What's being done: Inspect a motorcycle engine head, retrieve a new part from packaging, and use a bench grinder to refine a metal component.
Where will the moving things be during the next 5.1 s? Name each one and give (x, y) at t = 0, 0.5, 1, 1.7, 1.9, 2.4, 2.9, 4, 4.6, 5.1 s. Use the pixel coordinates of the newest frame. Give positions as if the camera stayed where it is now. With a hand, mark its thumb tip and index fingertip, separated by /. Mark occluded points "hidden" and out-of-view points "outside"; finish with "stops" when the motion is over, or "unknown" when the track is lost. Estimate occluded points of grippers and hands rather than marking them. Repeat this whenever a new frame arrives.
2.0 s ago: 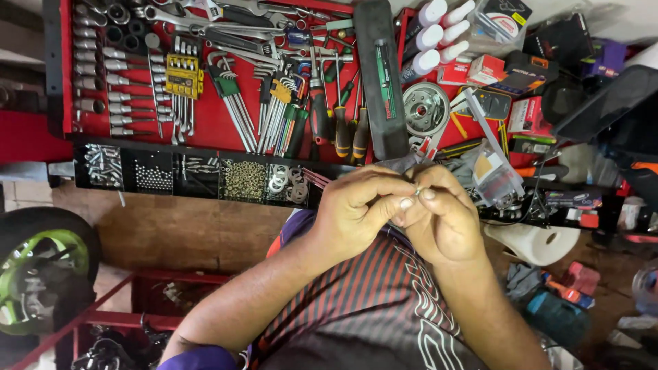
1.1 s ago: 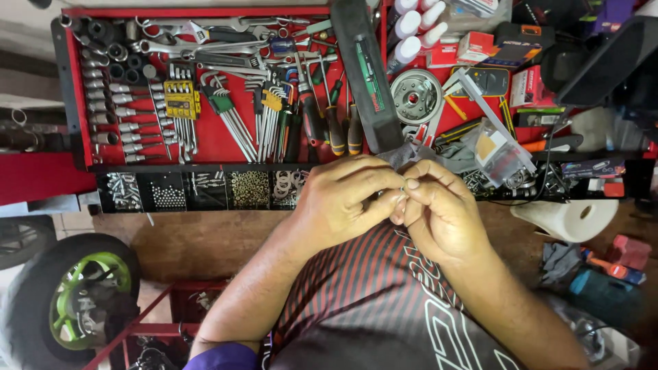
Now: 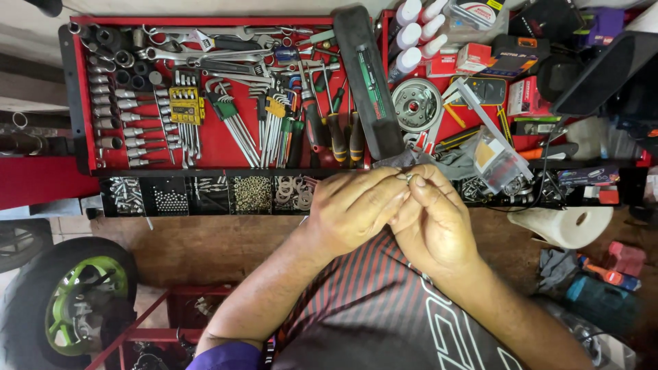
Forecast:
small metal part: (408, 177) (411, 167) (393, 176) (388, 186) (399, 193) (417, 191) (423, 196) (422, 212) (419, 206) (418, 198)
left hand: (401, 190)/(406, 180) (406, 179)/(404, 170) (394, 181)/(391, 177) (378, 191)/(386, 189) (391, 199)/(399, 195) (412, 195)/(412, 183) (418, 200)/(422, 190) (417, 217)/(420, 206) (418, 208)/(416, 199) (416, 202)/(416, 196)
right hand: (420, 183)/(410, 181) (423, 170)/(418, 169) (437, 175)/(430, 180) (427, 199)/(425, 179) (420, 194)/(419, 175) (427, 189)/(424, 181) (425, 199)/(427, 184) (426, 211)/(431, 200) (420, 212)/(422, 197) (418, 210)/(423, 192)

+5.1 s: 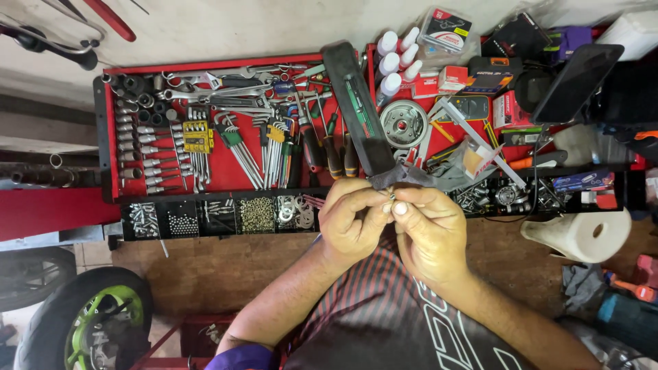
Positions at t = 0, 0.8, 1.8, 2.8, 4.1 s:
small metal part: (392, 196) (394, 194) (404, 208) hidden hidden
left hand: (387, 197)/(386, 192) (390, 197)/(389, 192) (397, 207)/(399, 203) (432, 201)/(427, 200) (406, 136)/(407, 142)
right hand: (395, 208)/(399, 192) (396, 206)/(401, 190) (404, 218)/(406, 204) (431, 202)/(440, 195) (455, 177)/(461, 165)

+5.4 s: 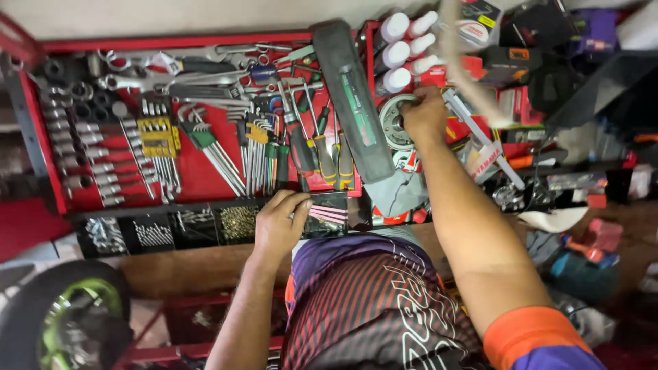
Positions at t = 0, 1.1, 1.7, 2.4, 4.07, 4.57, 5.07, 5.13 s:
cream plastic stool: (553, 218) (553, 218) (553, 218) (553, 218) (553, 233) (539, 248) (539, 248) hidden
left hand: (309, 201)/(309, 196) (497, 260)/(496, 255) (594, 292)/(596, 290) (631, 245)/(617, 239) (569, 244)/(569, 240) unknown
right hand: (403, 106)/(411, 99) (420, 348)/(415, 348) (475, 354)/(466, 360) (507, 350)/(494, 351) (482, 304)/(479, 318) (475, 294)/(478, 313) (471, 296)/(476, 302) (468, 287)/(477, 304)

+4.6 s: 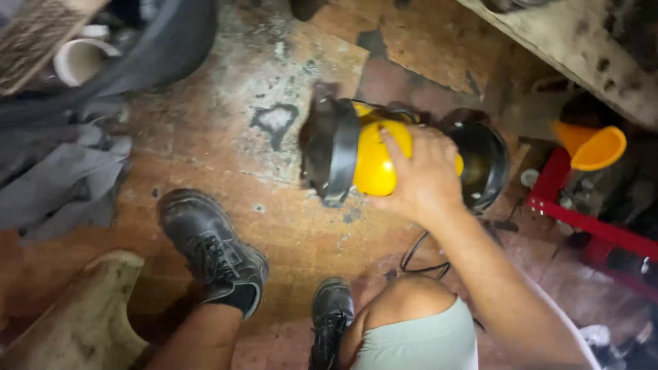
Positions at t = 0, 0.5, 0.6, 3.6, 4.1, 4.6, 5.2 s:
yellow bench grinder: (399, 159) (405, 195) (406, 193) (402, 180) (407, 179) (425, 184) (429, 176)
plastic jug with yellow funnel: (593, 147) (593, 147) (593, 147) (593, 147) (593, 147) (593, 147) (570, 168)
right hand: (365, 198)/(385, 131) (391, 219)/(390, 201) (382, 233)/(392, 194) unknown

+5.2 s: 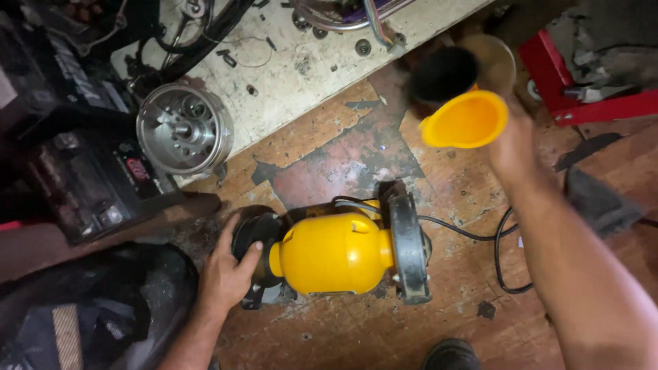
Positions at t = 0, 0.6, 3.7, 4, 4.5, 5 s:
yellow bench grinder: (331, 253) (338, 250) outside stops
plastic jug with yellow funnel: (469, 108) (609, 213) hidden hidden hidden hidden
left hand: (256, 246)/(237, 215) (263, 246)/(250, 219) outside outside outside outside
right hand: (482, 124)/(488, 118) (564, 233)/(564, 238) unknown

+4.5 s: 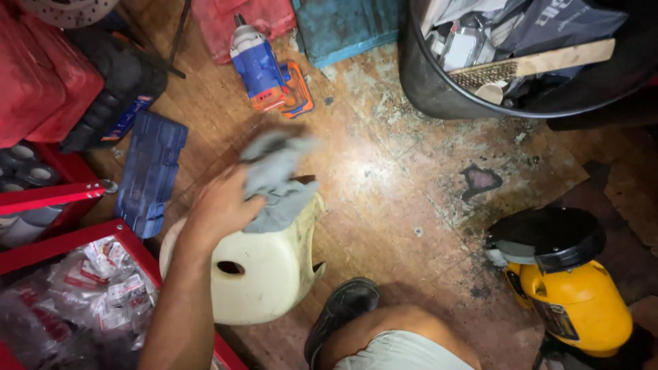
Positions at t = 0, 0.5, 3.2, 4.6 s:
grey rag: (280, 203) (297, 206) (304, 208) (287, 188)
grey rag: (276, 159) (266, 168) (277, 165) (245, 152)
black trash bin: (519, 53) (519, 53) (604, 226) hidden
left hand: (268, 198)/(257, 179) (279, 200)/(261, 191) (283, 207)/(268, 194) (284, 199)/(266, 194)

